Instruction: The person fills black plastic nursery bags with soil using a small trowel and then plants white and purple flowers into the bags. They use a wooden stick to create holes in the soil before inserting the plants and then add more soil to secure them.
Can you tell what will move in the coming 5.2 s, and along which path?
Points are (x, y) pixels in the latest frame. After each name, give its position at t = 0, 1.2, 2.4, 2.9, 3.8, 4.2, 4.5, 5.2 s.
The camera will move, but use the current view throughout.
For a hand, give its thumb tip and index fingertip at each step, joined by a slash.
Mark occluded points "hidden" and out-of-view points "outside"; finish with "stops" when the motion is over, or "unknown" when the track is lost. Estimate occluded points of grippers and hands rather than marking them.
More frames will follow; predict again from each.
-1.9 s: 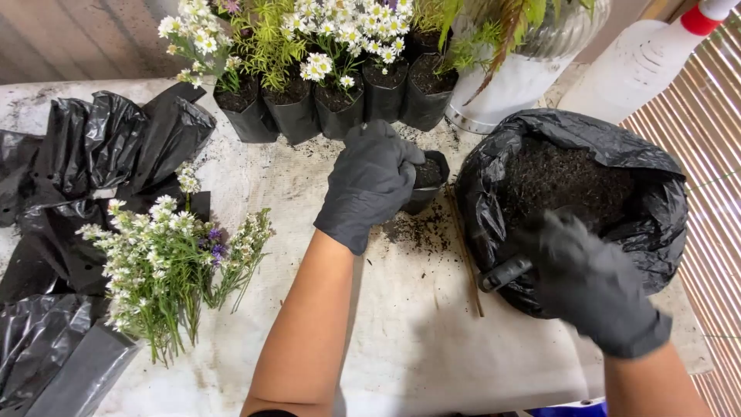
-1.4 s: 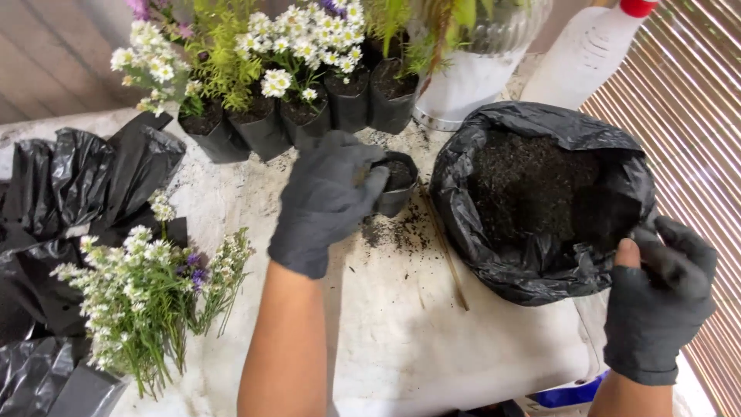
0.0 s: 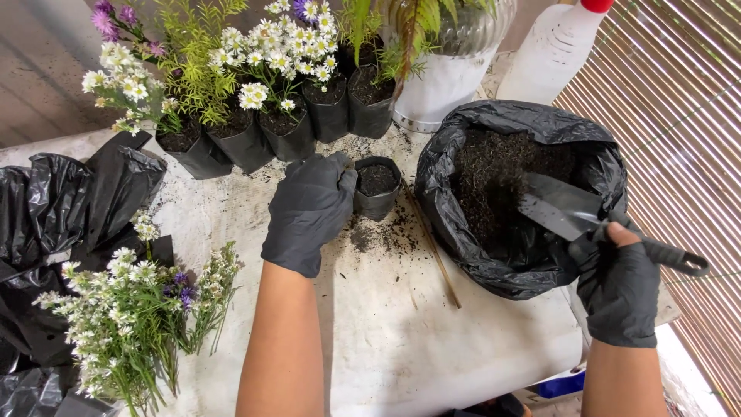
small black hand trowel: (596, 222) (530, 115) (592, 165) (460, 128) (620, 166) (599, 171) (602, 171) (487, 142)
small black nursery bag with soil: (375, 188) (377, 188) (378, 188) (378, 199) (390, 190) (388, 186) (380, 187) (381, 185)
left hand: (352, 169)/(351, 174) (359, 169)/(351, 196) (359, 169)/(347, 150) (362, 164)/(361, 157) (378, 183)/(378, 170) (366, 175)/(371, 167) (357, 164)/(350, 139) (358, 169)/(359, 139)
right hand: (611, 227)/(614, 233) (526, 122)/(557, 84) (626, 161)/(624, 162) (477, 95)/(488, 89) (632, 161)/(665, 150) (621, 162)/(633, 157) (629, 164)/(632, 169) (507, 114)/(514, 114)

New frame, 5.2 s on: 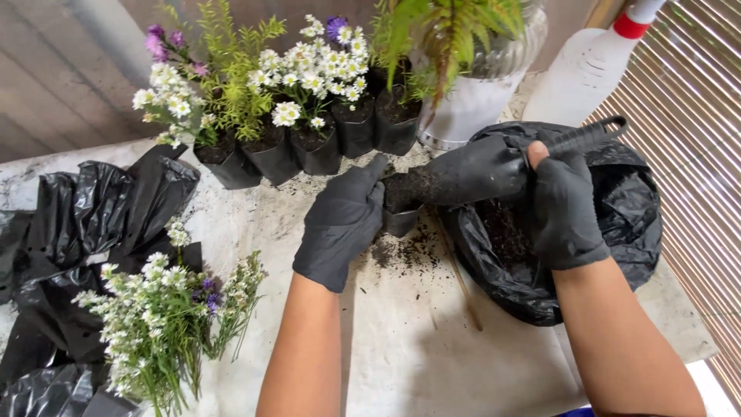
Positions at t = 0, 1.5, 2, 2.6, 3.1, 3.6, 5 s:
small black hand trowel: (509, 164) (507, 188) (521, 185) (631, 186) (621, 190) (604, 181) (480, 175)
left hand: (379, 187)/(381, 158) (435, 222)/(354, 155) (426, 223)/(394, 164) (426, 219)/(374, 170) (424, 220)/(381, 172) (423, 224)/(382, 174) (429, 220)/(386, 167)
right hand: (531, 138)/(538, 137) (528, 177)/(543, 169) (545, 167)/(571, 157) (653, 174)/(693, 160) (643, 179)/(662, 174) (636, 171)/(638, 164) (507, 156)/(523, 144)

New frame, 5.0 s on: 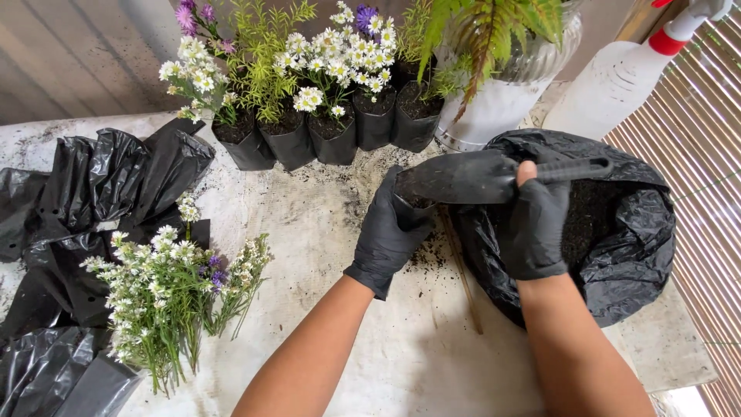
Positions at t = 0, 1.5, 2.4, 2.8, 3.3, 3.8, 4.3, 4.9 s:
small black hand trowel: (498, 177) (554, 230) stops
small black nursery bag with soil: (412, 204) (384, 190) (411, 199) stops
thin wooden stick: (467, 281) (467, 281) (477, 156) (448, 153) (435, 150) (424, 150) (432, 170) (405, 137)
left hand: (440, 218)/(402, 161) (406, 206)/(361, 167) (405, 168)/(406, 178) (430, 214)/(410, 167) (433, 213)/(424, 179) (431, 217)/(422, 173) (434, 215)/(421, 172) (428, 218)/(422, 178)
right hand: (526, 161)/(542, 150) (471, 306)/(491, 299) (485, 145)/(539, 85) (456, 146)/(488, 94) (429, 152)/(446, 108) (425, 143)/(435, 91) (443, 175)/(465, 132) (400, 122)/(404, 101)

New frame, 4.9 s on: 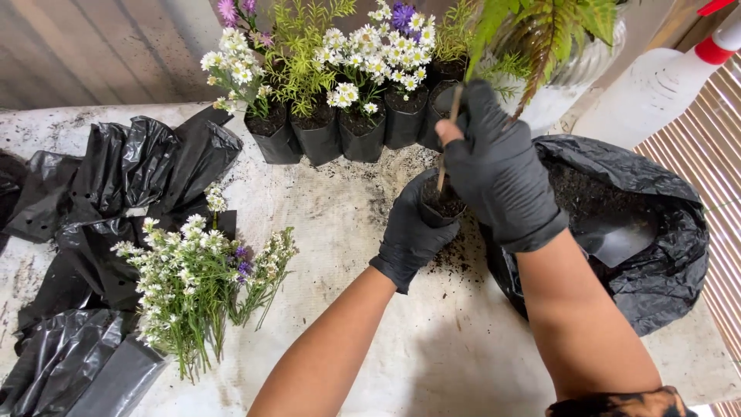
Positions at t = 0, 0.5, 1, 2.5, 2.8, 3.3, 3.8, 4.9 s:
small black nursery bag with soil: (441, 200) (444, 200) (444, 200) (432, 213) stops
thin wooden stick: (449, 137) (498, 164) (498, 151) (363, 326) stops
white flower sprig: hidden hidden hidden hidden (195, 264) (215, 248) (234, 235) (229, 242)
left hand: (457, 220)/(453, 179) (461, 216)/(448, 173) (458, 222)/(430, 167) (167, 360)/(159, 352) (193, 356)/(177, 352) (204, 348)/(190, 349) (204, 348)/(185, 349) (195, 344)/(187, 344)
right hand: (443, 122)/(448, 100) (507, 154)/(515, 136) (503, 135)/(518, 120) (296, 322)/(294, 307) (229, 277)/(233, 260) (258, 259)/(269, 247) (273, 246)/(288, 239) (282, 259)/(285, 254)

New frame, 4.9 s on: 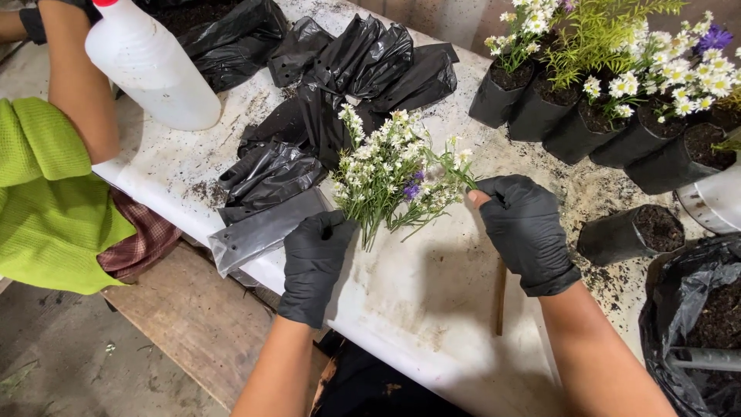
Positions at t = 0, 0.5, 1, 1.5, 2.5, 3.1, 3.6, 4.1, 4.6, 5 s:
thin wooden stick: (501, 281) (501, 281) (501, 281) (501, 281) (501, 281) (501, 281) (501, 281) (501, 281) (517, 318) outside
white flower sprig: (438, 160) (450, 123) (379, 135) (573, 178) (677, 196) (731, 182) (717, 194) (696, 199) (702, 202) (718, 206)
left hand: (353, 224)/(344, 221) (325, 210)/(320, 206) (359, 208)/(354, 211) (502, 239)/(491, 221) (689, 207)/(639, 208) (740, 191)/(701, 187) (730, 186)/(703, 182) (721, 212)/(684, 192) (713, 211)/(674, 190) (731, 205)/(706, 200)
right hand: (474, 198)/(472, 196) (489, 171)/(502, 165) (454, 189)/(459, 184) (513, 229)/(523, 231) (693, 238)/(700, 223) outside outside (731, 242)/(731, 242) (524, 295)/(532, 274) outside

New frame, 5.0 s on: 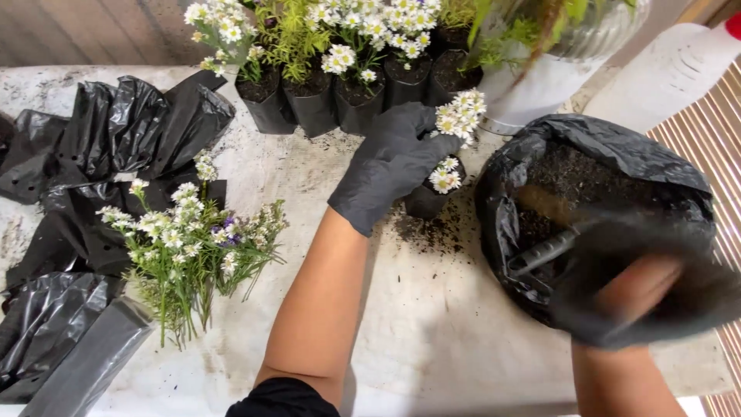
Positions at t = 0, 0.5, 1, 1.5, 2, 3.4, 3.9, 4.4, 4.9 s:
small black nursery bag with soil: (428, 198) (428, 198) (428, 198) (428, 198) (424, 199) (425, 195) (422, 192) (428, 175) (259, 126)
thin wooden stick: (550, 206) (585, 170) (566, 165) (588, 166) (565, 164) (580, 158) (587, 164) (578, 159) (578, 158)
white flower sprig: (456, 137) (461, 141) (467, 140) (466, 148) (466, 148) (466, 148) (466, 148) (458, 135) (239, 76)
left hand: (458, 134)/(451, 132) (458, 144)/(424, 145) (468, 143)/(453, 123) (451, 167)/(461, 95) (420, 177)/(426, 166) (432, 155)/(442, 144) (419, 160)/(423, 148) (448, 196)/(430, 161) (300, 131)/(263, 115)
right hand: (632, 238)/(664, 260) (607, 177)/(650, 164) (586, 168)/(617, 142) (623, 165)/(642, 143) (596, 159)/(613, 137) (606, 157)/(622, 139) (623, 160)/(655, 142) (623, 160)/(652, 138) (617, 159)/(645, 138)

